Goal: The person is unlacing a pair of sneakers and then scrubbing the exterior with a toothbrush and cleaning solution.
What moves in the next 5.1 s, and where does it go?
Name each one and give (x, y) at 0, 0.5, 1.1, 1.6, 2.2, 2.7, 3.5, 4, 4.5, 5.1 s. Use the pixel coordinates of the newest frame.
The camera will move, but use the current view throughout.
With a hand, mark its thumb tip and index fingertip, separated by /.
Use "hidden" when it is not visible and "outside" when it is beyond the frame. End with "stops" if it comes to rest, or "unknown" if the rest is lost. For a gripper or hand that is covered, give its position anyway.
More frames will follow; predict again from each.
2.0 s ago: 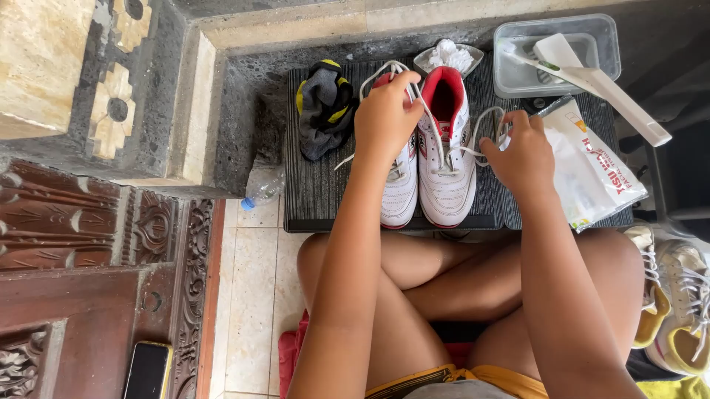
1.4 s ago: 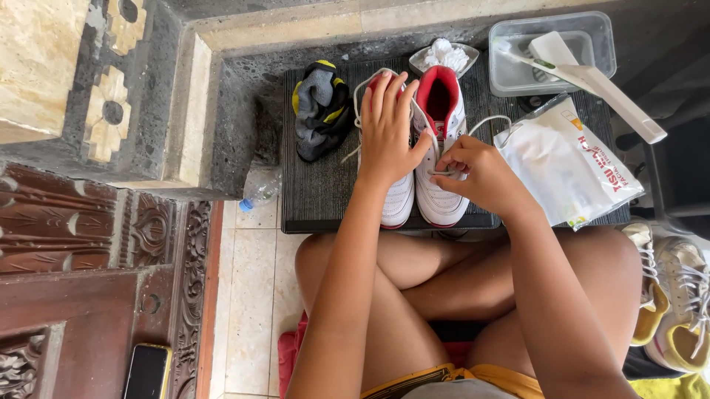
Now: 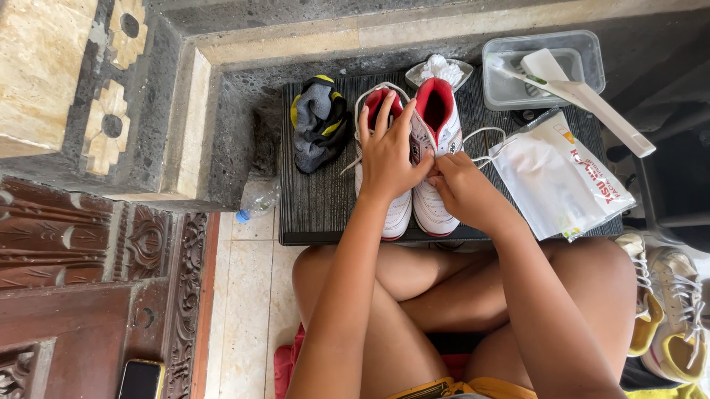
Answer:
white shoelace: (464, 144) (460, 144) (460, 145) (436, 146) (436, 143) (438, 142) (460, 147) (452, 137) (456, 137) (460, 140)
left hand: (429, 153)/(415, 102) (431, 154)/(412, 99) (430, 152)/(408, 98) (431, 154)/(402, 96) (434, 153)/(401, 95) (431, 152)/(401, 95) (442, 103)/(455, 98) (401, 102)/(412, 68) (386, 87)/(391, 89) (416, 115)/(440, 99)

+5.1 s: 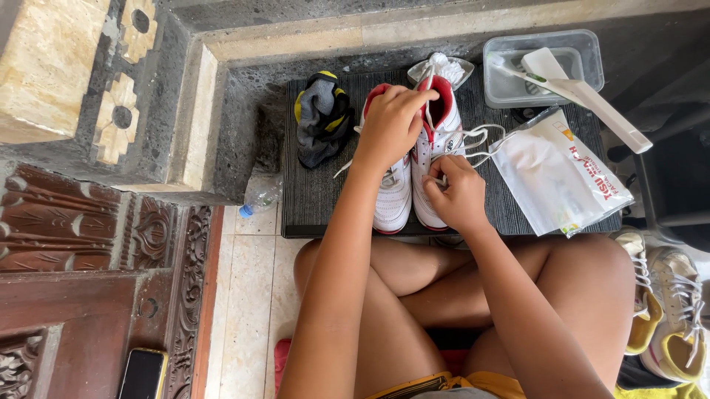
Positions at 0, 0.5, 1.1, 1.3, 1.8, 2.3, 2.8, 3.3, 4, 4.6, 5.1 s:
white shoelace: (457, 135) (458, 147) (451, 143) (452, 144) (452, 145) (452, 147) (450, 148) (452, 149) (462, 141) (466, 148) (464, 150)
left hand: (414, 111)/(437, 95) (424, 136)/(421, 111) (431, 150)/(419, 111) (430, 152)/(418, 112) (428, 152)/(418, 112) (427, 152)/(419, 112) (429, 146)/(417, 112) stops
right hand: (427, 179)/(435, 181) (428, 177)/(435, 179) (437, 175)/(440, 183) (424, 181)/(436, 182) (435, 174)/(438, 176) (440, 171)/(439, 174) (429, 177)/(435, 175) (424, 180)/(432, 174) (425, 178)/(434, 175) (433, 174)/(443, 178) (421, 178)/(432, 171)

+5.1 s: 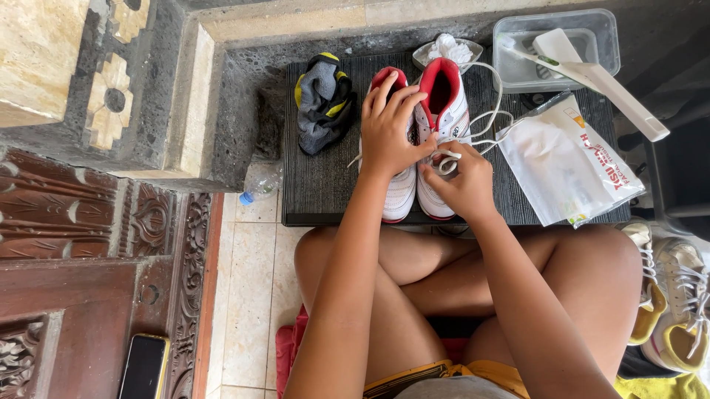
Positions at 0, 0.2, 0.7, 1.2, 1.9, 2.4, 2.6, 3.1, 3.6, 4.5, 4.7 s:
white shoelace: (472, 136) (471, 136) (468, 135) (469, 132) (462, 135) (453, 134) (461, 134) (472, 131) stops
right hand: (425, 166)/(437, 158) (432, 163)/(435, 153) (428, 168)/(444, 165) (447, 158)/(449, 159) (429, 164)/(442, 164) (427, 169)/(440, 163) (434, 160)/(443, 159) (430, 162)/(436, 163) (429, 163)/(437, 158) (440, 158)/(443, 155) (427, 166)/(434, 159)

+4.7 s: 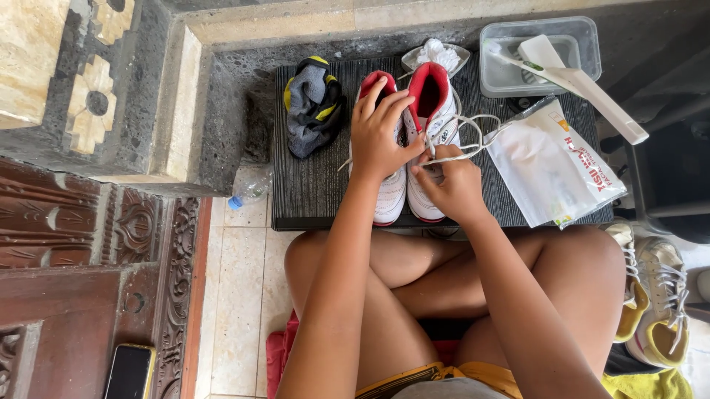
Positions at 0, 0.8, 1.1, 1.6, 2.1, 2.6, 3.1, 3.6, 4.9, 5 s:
left hand: (423, 131)/(414, 101) (422, 132)/(413, 102) (422, 132)/(414, 102) (422, 133)/(414, 101) (422, 132)/(414, 101) (421, 136)/(413, 100) (423, 136)/(413, 100) (422, 133)/(413, 100) (429, 165)/(419, 150) (424, 160)/(417, 156)
right hand: (417, 170)/(424, 163) (432, 157)/(432, 158) (418, 168)/(425, 165) (416, 169)/(425, 165) (421, 165)/(432, 162) (433, 156)/(430, 160) (433, 159)/(432, 161) (421, 166)/(427, 164) (453, 166)/(438, 151) (455, 163)/(444, 149)

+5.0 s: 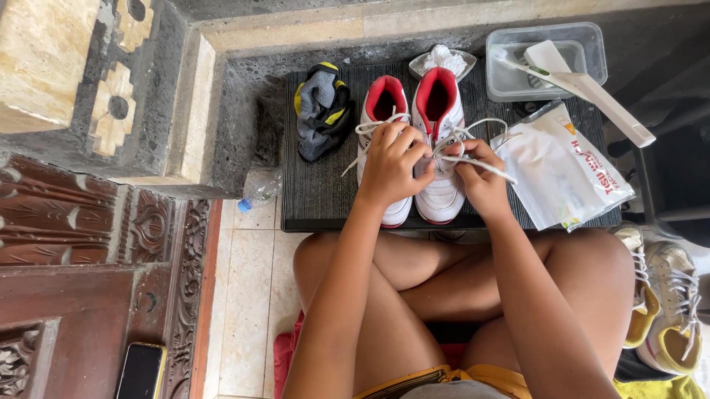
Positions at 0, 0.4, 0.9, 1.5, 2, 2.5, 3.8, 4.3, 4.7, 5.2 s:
white shoelace: (457, 143) (458, 143) (478, 132) (467, 136) (461, 137) (458, 127) stops
left hand: (431, 163)/(424, 158) (417, 160)/(412, 166) (414, 159)/(412, 165) (428, 166)/(415, 171) (415, 160)/(410, 169) (413, 158)/(407, 168) (419, 173)/(409, 178) stops
right hand: (461, 166)/(451, 152) (464, 158)/(465, 145) (525, 138)/(523, 117) (498, 139)/(489, 143) (474, 139)/(470, 133) (475, 141)/(472, 133) (472, 140)/(467, 129) stops

